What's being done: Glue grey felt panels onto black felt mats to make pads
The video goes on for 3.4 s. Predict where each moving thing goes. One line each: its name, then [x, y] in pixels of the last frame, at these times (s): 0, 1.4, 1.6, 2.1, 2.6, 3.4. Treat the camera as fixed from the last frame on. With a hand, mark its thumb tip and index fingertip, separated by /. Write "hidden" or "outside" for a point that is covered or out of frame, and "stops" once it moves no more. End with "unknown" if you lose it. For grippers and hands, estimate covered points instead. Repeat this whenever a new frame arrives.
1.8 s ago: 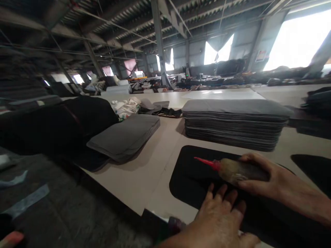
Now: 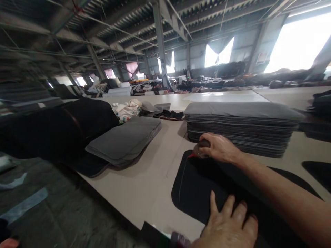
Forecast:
glue bottle with red nozzle: [202, 149] outside outside outside outside [213, 199]
left hand: outside/[259, 217] [217, 193]/[215, 179] [215, 193]/[210, 172] [217, 194]/[210, 170] [216, 190]/[210, 169] [213, 172]/[211, 164]
right hand: [202, 148]/[201, 143] outside outside outside unknown

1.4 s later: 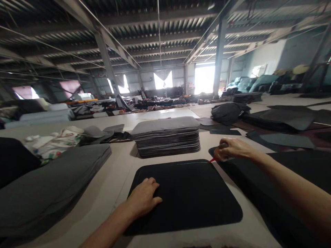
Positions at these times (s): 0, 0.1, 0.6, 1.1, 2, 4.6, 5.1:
glue bottle with red nozzle: [221, 153] [221, 153] [249, 182] [212, 191] [150, 206] [204, 138] [204, 138]
left hand: [161, 199]/[161, 187] [161, 200]/[158, 183] [162, 200]/[158, 181] [162, 196]/[159, 180] [157, 181]/[157, 175] unknown
right hand: [221, 151]/[221, 149] [222, 152]/[221, 148] [251, 180]/[245, 176] unknown

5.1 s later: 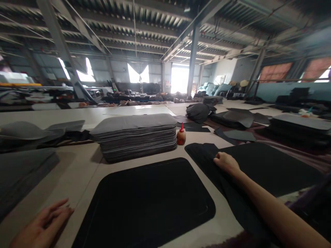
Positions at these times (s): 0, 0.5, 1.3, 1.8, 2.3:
dark grey felt strip: [230, 189] [233, 191] [232, 192] [237, 194] [211, 214]
right hand: [215, 159]/[216, 161] [215, 158]/[215, 160] [217, 157]/[216, 158] [222, 162]/[218, 161] [231, 241]/[211, 230]

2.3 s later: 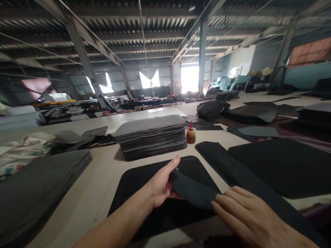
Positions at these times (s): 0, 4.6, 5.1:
dark grey felt strip: [212, 201] [173, 212] [175, 214]
left hand: [179, 158]/[186, 174] [108, 221]/[106, 232] [106, 225]/[107, 224]

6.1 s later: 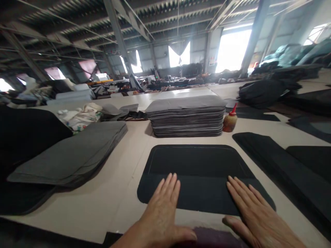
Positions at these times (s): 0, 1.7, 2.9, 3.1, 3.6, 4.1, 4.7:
glue bottle with red nozzle: [230, 121] [234, 116] [203, 171] [189, 179] [165, 187] [156, 191] [152, 189]
dark grey felt strip: [203, 194] [203, 194] [203, 194] [203, 194] [192, 202] [194, 203] [199, 200]
right hand: [226, 217]/[224, 185] [231, 117]/[234, 118] [206, 176]/[208, 163] [198, 174]/[199, 166] [175, 179]/[176, 174] [167, 183]/[165, 178] [162, 181]/[159, 176]

